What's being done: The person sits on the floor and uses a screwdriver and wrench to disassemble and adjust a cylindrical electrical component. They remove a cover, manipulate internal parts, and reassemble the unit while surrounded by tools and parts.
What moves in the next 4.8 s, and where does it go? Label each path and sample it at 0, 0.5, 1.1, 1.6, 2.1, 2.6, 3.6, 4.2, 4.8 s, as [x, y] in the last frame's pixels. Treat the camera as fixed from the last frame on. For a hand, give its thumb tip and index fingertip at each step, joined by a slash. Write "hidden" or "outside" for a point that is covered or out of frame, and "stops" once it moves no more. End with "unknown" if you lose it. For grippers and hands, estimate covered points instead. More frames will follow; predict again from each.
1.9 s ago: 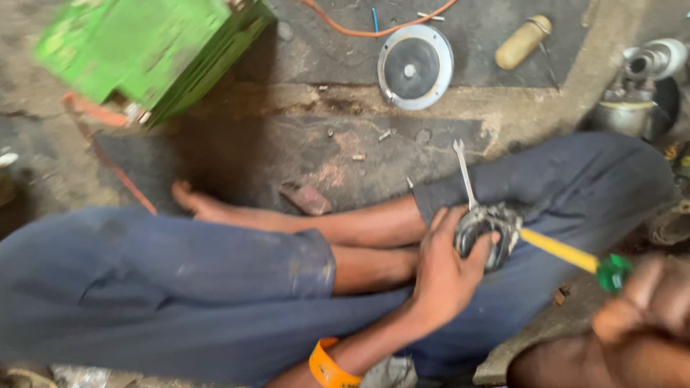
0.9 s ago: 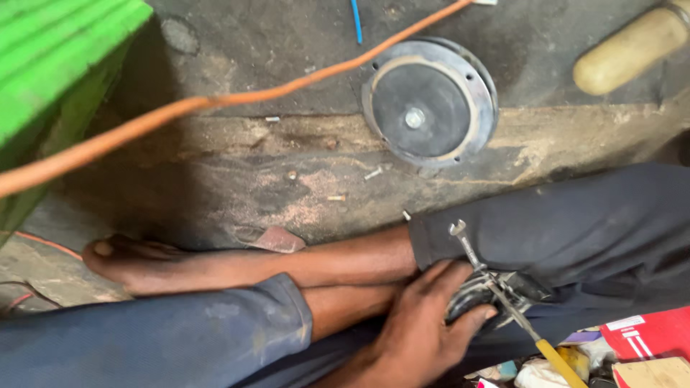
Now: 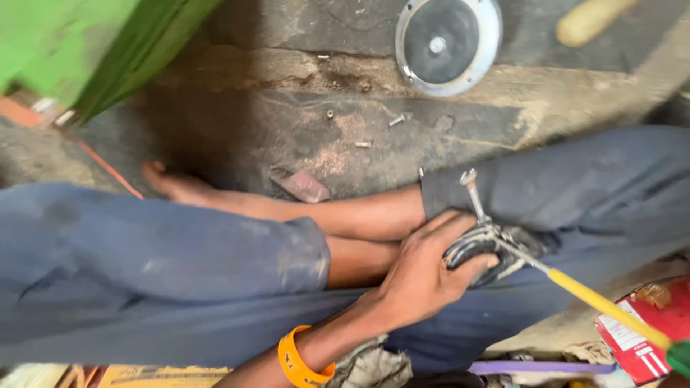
yellow and green screwdriver: [615, 311] [611, 381] [588, 321] outside outside outside outside [581, 382] [591, 313]
small silver wrench: [475, 198] [516, 230] [489, 244] [452, 241] [431, 229] [432, 223] [433, 209] [448, 215] [456, 252]
black and brass cylindrical horn unit: [491, 251] [485, 287] [480, 285] [477, 274] [470, 274] [469, 272] [462, 256] [471, 263] [475, 282]
left hand: [493, 263]/[483, 230] [487, 297]/[476, 266] [472, 293]/[466, 264] [473, 284]/[465, 255] [481, 281]/[463, 244] [482, 279]/[461, 241] [472, 262]/[456, 228] [476, 270]/[458, 231] [476, 290]/[458, 260]
right hand: [652, 364]/[624, 347] outside outside/[626, 340] outside outside outside outside outside outside/[654, 352]

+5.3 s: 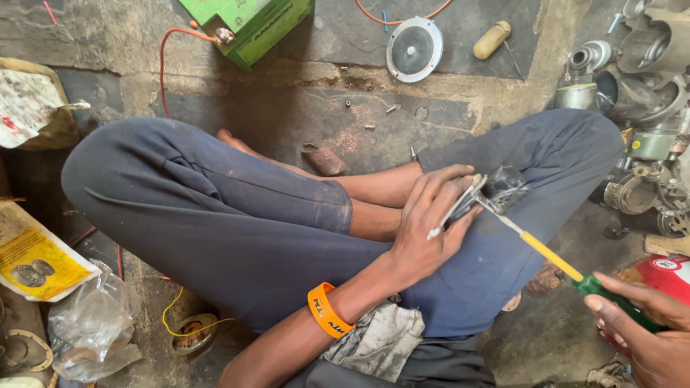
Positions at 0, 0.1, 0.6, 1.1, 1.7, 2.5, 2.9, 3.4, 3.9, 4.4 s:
yellow and green screwdriver: [561, 263] [567, 268] [554, 299] [498, 235] [592, 195] [595, 291] [613, 260] [550, 256] [551, 240] [616, 183]
small silver wrench: [455, 208] [457, 218] [460, 234] [485, 221] [513, 208] [515, 237] [530, 219] [521, 225] [522, 221] [486, 151]
black and brass cylindrical horn unit: [491, 190] [495, 194] [494, 201] [462, 204] [468, 209] [468, 206] [479, 211] [475, 207] [476, 209] [462, 198]
left hand: [477, 208]/[471, 179] [479, 214]/[476, 182] [476, 224]/[482, 191] [467, 226]/[478, 202] [467, 226]/[486, 195] [468, 222]/[487, 182] [474, 222]/[497, 187] [476, 225]/[496, 186] [480, 232]/[505, 209] [470, 202]/[461, 178]
right hand: [598, 303]/[599, 283] [598, 308]/[605, 290] [572, 340]/[569, 319] [483, 237]/[494, 227] [542, 204]/[537, 203] [526, 252]/[527, 246] [557, 240]/[554, 236] [575, 264]/[553, 228] [575, 252]/[549, 213] [596, 244]/[612, 208]

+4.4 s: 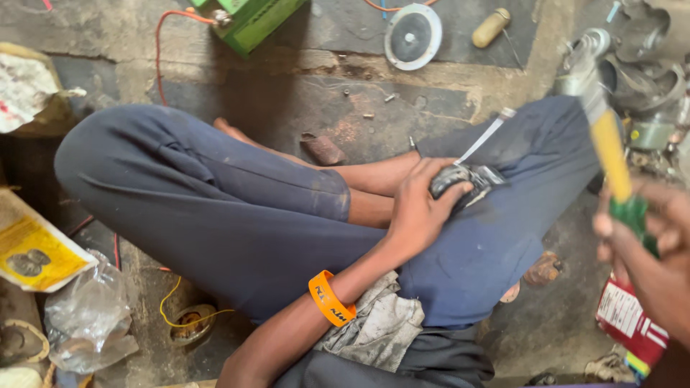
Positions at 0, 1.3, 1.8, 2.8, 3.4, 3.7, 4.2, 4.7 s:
yellow and green screwdriver: [615, 167] [522, 240] [522, 233] [529, 210] [526, 221] [506, 229] [505, 237] [496, 241]
small silver wrench: [484, 137] [487, 135] [480, 134] [449, 135] [453, 125] [453, 124] [461, 132] [459, 130]
left hand: [469, 188]/[460, 164] [467, 184]/[461, 159] [463, 184]/[457, 159] [456, 182]/[443, 158] [461, 176]/[449, 154] stops
right hand: [595, 228]/[610, 192] [562, 266]/[530, 249] [542, 264]/[529, 241] [558, 256]/[553, 214] [553, 256]/[540, 228] [539, 259]/[515, 243] [531, 272]/[512, 244] [532, 280]/[501, 250]

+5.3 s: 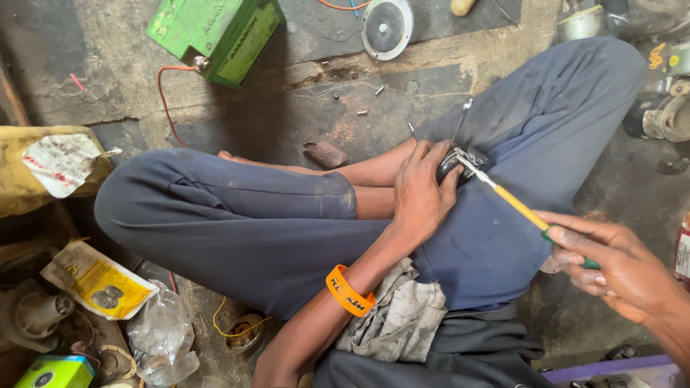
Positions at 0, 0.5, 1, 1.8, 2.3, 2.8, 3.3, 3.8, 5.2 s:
yellow and green screwdriver: [528, 213] [536, 175] [533, 163] [546, 201] [540, 190] [631, 172] [434, 82] [414, 111] [413, 116]
small silver wrench: [460, 123] [446, 113] [432, 104] [453, 122] [460, 121] [455, 117] [406, 111] [370, 106] [370, 106]
black and brass cylindrical horn unit: [456, 165] [455, 165] [453, 160] [460, 170] [455, 169] [463, 173] [411, 184] [404, 162] [410, 175]
left hand: [457, 168]/[451, 142] [453, 167]/[439, 142] [454, 159]/[435, 133] [458, 173]/[445, 143] [458, 166]/[449, 138] [463, 178]/[457, 148] [415, 191]/[405, 157] [395, 187]/[369, 145] [422, 209]/[380, 152]
right hand: [559, 236]/[536, 219] [577, 211]/[549, 169] [624, 199]/[546, 166] [606, 231]/[575, 204] [573, 219]/[560, 190] [594, 198]/[604, 175] [422, 126]/[419, 113] [459, 134]/[415, 137] [420, 138]/[405, 138]

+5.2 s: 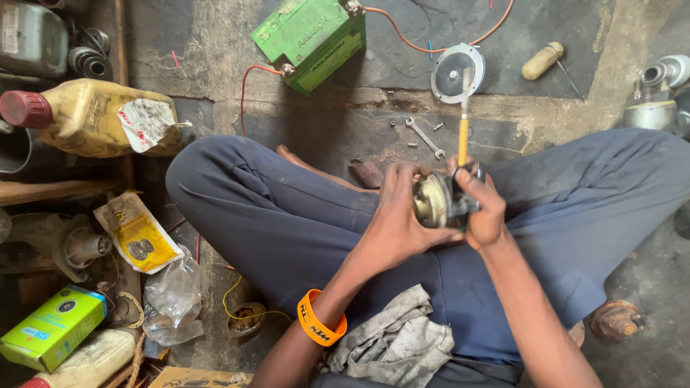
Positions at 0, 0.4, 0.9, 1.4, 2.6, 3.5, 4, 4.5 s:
yellow and green screwdriver: [464, 149] [488, 162] [452, 165] [450, 113] [410, 128] [431, 118] [441, 125] [418, 116]
black and brass cylindrical horn unit: [446, 200] [448, 199] [441, 155] [437, 148] [377, 155] [400, 144] [416, 158] [403, 152]
left hand: [451, 233]/[425, 172] [444, 190]/[433, 172] [447, 169]/[430, 113] [442, 155]/[426, 106] [357, 153]/[369, 128] [402, 134]/[414, 121] [407, 167]/[427, 119] [395, 166]/[409, 109]
right hand: [465, 170]/[450, 167] [482, 213]/[462, 180] [436, 185]/[431, 151] [431, 191]/[441, 114] [373, 184]/[410, 132] [386, 165]/[416, 111] [396, 186]/[434, 119] [396, 185]/[411, 112]

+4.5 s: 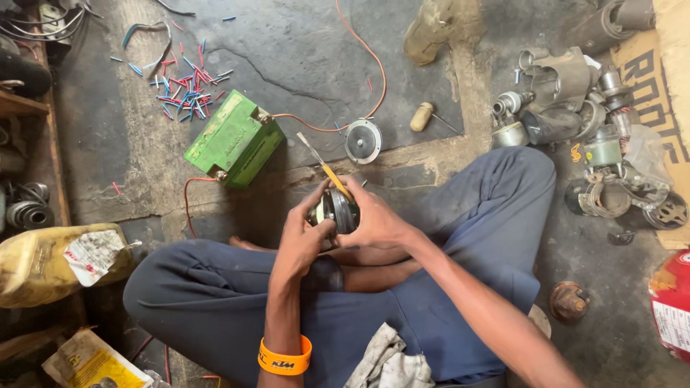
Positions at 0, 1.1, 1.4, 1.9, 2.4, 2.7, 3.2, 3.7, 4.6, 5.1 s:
yellow and green screwdriver: [339, 183] [349, 181] [373, 181] [403, 193] [370, 201] [354, 204] [364, 209] [368, 207] [374, 203] [360, 196]
black and brass cylindrical horn unit: [335, 213] [347, 208] [337, 203] [348, 205] [346, 205] [350, 205] [350, 212] [348, 213] [355, 211] [354, 204]
left hand: [331, 226]/[332, 180] [345, 215]/[330, 180] [346, 209]/[325, 179] [351, 209]/[338, 180] [362, 213]/[336, 184] [361, 212]/[332, 187] [359, 221]/[336, 196] [355, 222]/[337, 194] [358, 216]/[343, 192] [358, 208]/[342, 188]
right hand: [336, 241]/[333, 181] [350, 236]/[339, 182] [373, 217]/[367, 175] [438, 204]/[431, 181] [366, 207]/[367, 203] [382, 207]/[376, 198] [399, 224]/[374, 201] [399, 222]/[384, 202] [408, 213]/[395, 201] [387, 214]/[385, 207]

